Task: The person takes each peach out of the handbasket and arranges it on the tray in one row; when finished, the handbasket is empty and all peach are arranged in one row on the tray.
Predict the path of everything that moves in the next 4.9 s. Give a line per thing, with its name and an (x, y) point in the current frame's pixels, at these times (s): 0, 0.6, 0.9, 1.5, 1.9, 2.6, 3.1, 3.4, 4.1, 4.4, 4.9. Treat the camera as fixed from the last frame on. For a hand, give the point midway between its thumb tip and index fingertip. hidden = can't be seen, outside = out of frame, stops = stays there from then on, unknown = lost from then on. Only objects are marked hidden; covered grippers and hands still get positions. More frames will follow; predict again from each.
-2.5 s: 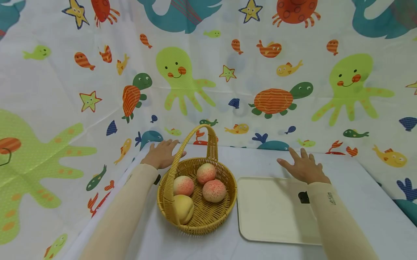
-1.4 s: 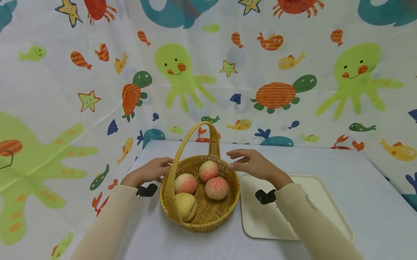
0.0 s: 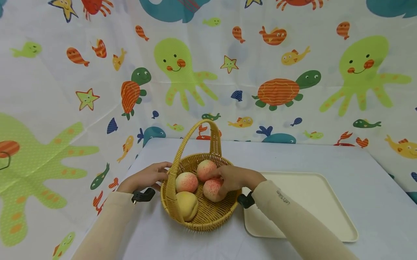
pink speckled peach: (214, 190) (214, 192) (213, 194) (211, 208) (210, 206) (210, 205) (219, 185) (234, 176) (254, 178) (254, 183) (253, 186)
right hand: (207, 190) (207, 193) (207, 195) (207, 189) (204, 202) (204, 205) (212, 185) (228, 175) (250, 175) (248, 180) (247, 183)

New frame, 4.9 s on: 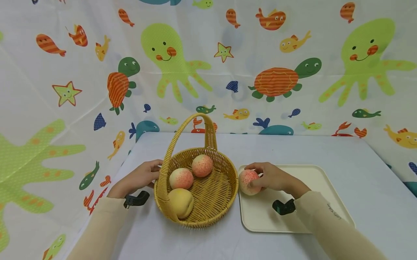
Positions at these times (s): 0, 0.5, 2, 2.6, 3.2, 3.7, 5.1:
right hand: (243, 179) (243, 180) (243, 182) (243, 182) (243, 182) (244, 179) (197, 153)

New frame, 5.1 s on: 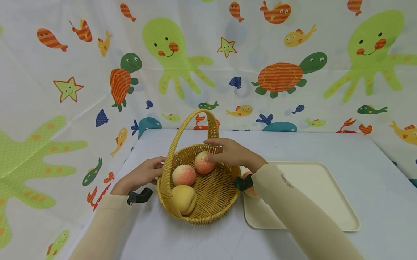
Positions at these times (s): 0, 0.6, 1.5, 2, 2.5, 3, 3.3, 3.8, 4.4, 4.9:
pink and cream peach: (205, 162) (204, 163) (207, 166) (210, 171) (211, 174) (210, 176) (211, 175) (221, 170) (245, 165) (261, 166)
right hand: (200, 150) (192, 155) (197, 162) (200, 169) (201, 173) (200, 175) (201, 174) (211, 169) (237, 162) (255, 161)

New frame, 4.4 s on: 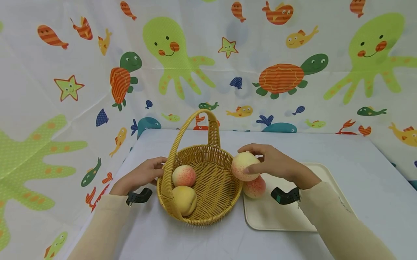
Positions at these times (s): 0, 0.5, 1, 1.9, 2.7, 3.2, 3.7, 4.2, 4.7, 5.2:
pink and cream peach: (246, 166) (262, 167) (270, 171) (276, 179) (278, 180) (277, 182) (277, 183) (279, 183) (282, 183) (283, 183)
right hand: (238, 163) (256, 162) (264, 164) (271, 174) (273, 177) (273, 178) stops

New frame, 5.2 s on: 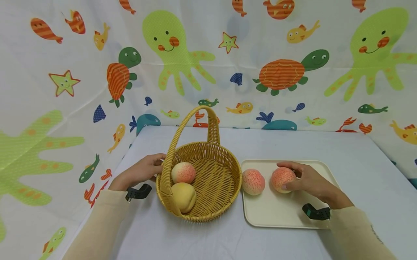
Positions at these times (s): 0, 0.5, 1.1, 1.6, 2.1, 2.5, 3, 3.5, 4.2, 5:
pink and cream peach: (283, 180) (278, 180) stops
right hand: (276, 176) (272, 177) (271, 178) (270, 177) (271, 177) (270, 176) (270, 176) (270, 171) (240, 148) (188, 156)

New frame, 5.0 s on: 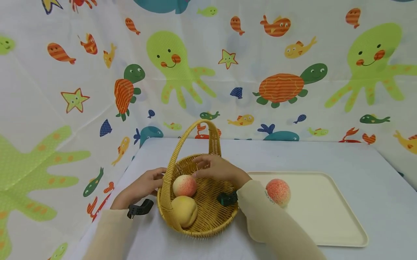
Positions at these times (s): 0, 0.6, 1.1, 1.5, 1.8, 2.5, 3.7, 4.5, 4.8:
pink and cream peach: (184, 186) (185, 186) (185, 186) (184, 186) (186, 186) (196, 177) (240, 171) (273, 171) (287, 173)
right hand: (189, 168) (179, 177) (178, 184) (177, 184) (178, 185) (187, 175) (233, 168) (269, 166) (282, 168)

